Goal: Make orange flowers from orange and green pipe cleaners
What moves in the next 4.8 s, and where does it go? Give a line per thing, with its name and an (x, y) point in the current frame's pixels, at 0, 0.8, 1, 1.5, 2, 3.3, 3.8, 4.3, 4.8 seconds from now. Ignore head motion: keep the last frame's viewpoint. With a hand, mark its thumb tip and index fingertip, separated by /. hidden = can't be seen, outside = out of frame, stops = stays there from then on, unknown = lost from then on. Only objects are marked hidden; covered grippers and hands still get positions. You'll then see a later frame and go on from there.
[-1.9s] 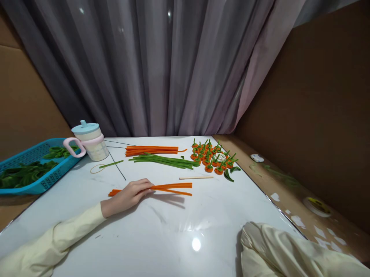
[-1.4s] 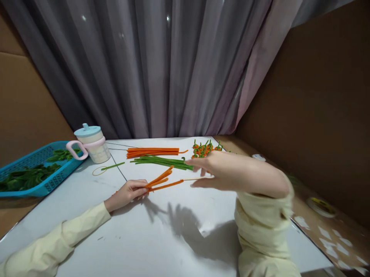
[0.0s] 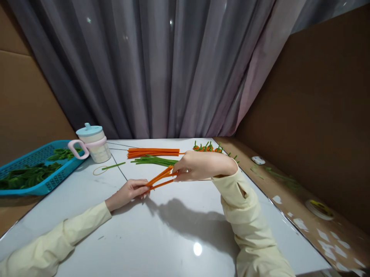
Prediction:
small bunch of orange pipe cleaners: (149, 185) (153, 188) (156, 196) (156, 195) (152, 192) (150, 189) (148, 187) stops
orange pipe cleaner: (156, 187) (186, 155) (183, 149) (157, 150) (156, 150) hidden hidden hidden hidden
orange pipe cleaner: hidden hidden hidden hidden hidden hidden hidden (113, 181) (118, 208)
orange pipe cleaner: hidden hidden hidden hidden hidden hidden hidden (153, 179) (198, 208)
left hand: (150, 187)/(151, 193) (143, 188)/(153, 184) (150, 197)/(159, 193) (153, 198)/(161, 192) (151, 195)/(160, 190) (147, 191)/(150, 191) (140, 178)/(146, 180) (101, 180)/(103, 187) (128, 200)/(132, 199)
right hand: (179, 177)/(178, 183) (214, 150)/(214, 149) (202, 145)/(202, 144) (172, 150)/(174, 151) (177, 150)/(174, 151) (174, 190)/(166, 188) (176, 186)/(171, 186) (185, 170)/(184, 170) (200, 193)/(201, 193)

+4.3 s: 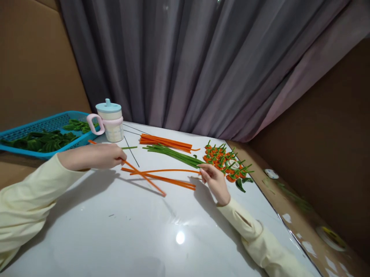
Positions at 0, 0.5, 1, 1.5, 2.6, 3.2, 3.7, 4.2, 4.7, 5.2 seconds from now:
orange pipe cleaner: (127, 164) (132, 193) (132, 185) (124, 199) (125, 201) stops
orange pipe cleaner: (166, 170) (209, 209) (202, 210) (205, 209) (208, 210) (209, 211) stops
left hand: (116, 160)/(117, 167) (143, 187)/(146, 186) (168, 189)/(165, 193) (171, 187)/(169, 189) (171, 188)/(167, 200) (170, 190)/(167, 201) stops
right hand: (202, 169)/(198, 168) (214, 196)/(214, 195) (177, 202)/(175, 205) (172, 189)/(173, 197) (172, 189)/(167, 201) (172, 189)/(170, 203) (172, 189)/(167, 191) (172, 189)/(165, 194) (172, 190)/(169, 203) (171, 191)/(168, 201)

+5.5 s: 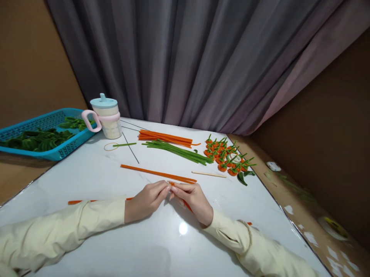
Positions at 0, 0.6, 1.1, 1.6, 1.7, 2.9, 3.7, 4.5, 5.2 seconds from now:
right hand: (172, 186)/(170, 198) (171, 188)/(168, 197) (172, 189)/(165, 194) (173, 188)/(167, 188) (173, 188)/(167, 188) (175, 197)/(170, 183) (175, 199)/(168, 187) (176, 195)/(170, 182) (177, 197)/(170, 185)

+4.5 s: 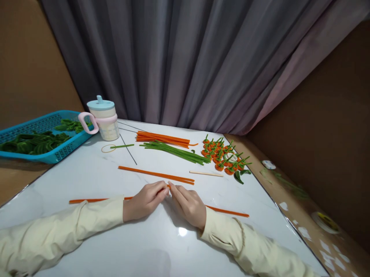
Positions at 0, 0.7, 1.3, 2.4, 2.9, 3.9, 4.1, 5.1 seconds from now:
orange pipe cleaner: (120, 199) (122, 198) (123, 199) (123, 198) (124, 199) (125, 197) (124, 197) (126, 191)
left hand: (167, 188)/(163, 198) (167, 189)/(166, 198) (169, 190)/(164, 199) (168, 195)/(167, 203) (169, 196)/(167, 204) (169, 190)/(168, 199) (168, 189)/(170, 194) (164, 187)/(170, 185)
right hand: (174, 195)/(168, 181) (175, 196)/(168, 184) (176, 197)/(169, 184) (175, 196)/(172, 200) (175, 193)/(175, 190) (177, 192)/(174, 190) (176, 192)/(172, 192) (172, 189)/(168, 184)

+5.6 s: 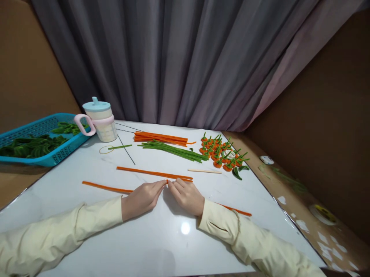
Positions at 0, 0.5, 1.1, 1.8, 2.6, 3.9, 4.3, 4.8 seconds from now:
orange pipe cleaner: (125, 192) (122, 194) (127, 188) (127, 186) (126, 186) (127, 179) (129, 182) (124, 184)
orange pipe cleaner: (209, 202) (210, 201) (210, 201) (209, 199) (208, 197) (207, 190) (206, 191) (205, 194)
left hand: (162, 187)/(169, 185) (165, 185)/(170, 182) (163, 186)/(169, 183) (162, 188)/(167, 188) (163, 188)/(169, 188) (157, 189)/(157, 195) (166, 189)/(163, 195) (157, 188)/(159, 195)
right hand: (171, 188)/(168, 184) (172, 184)/(169, 183) (171, 186)/(169, 184) (171, 186)/(168, 181) (173, 187)/(169, 188) (171, 188)/(171, 191) (171, 189)/(169, 190) (173, 191)/(168, 192)

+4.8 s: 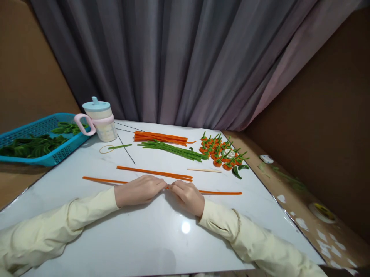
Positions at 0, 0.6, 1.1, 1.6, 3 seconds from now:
orange pipe cleaner: (124, 183) (127, 179) (121, 184) (118, 190) (146, 181)
orange pipe cleaner: (205, 192) (203, 191) (203, 194) (204, 193) (243, 188)
left hand: (156, 187)/(159, 194) (164, 192)/(158, 195) (154, 193)/(156, 199) (164, 193)/(156, 198) (159, 183)/(154, 188)
right hand: (173, 190)/(167, 191) (171, 191)/(166, 188) (170, 195)/(167, 194) (170, 194)/(166, 191) (229, 183)/(225, 180)

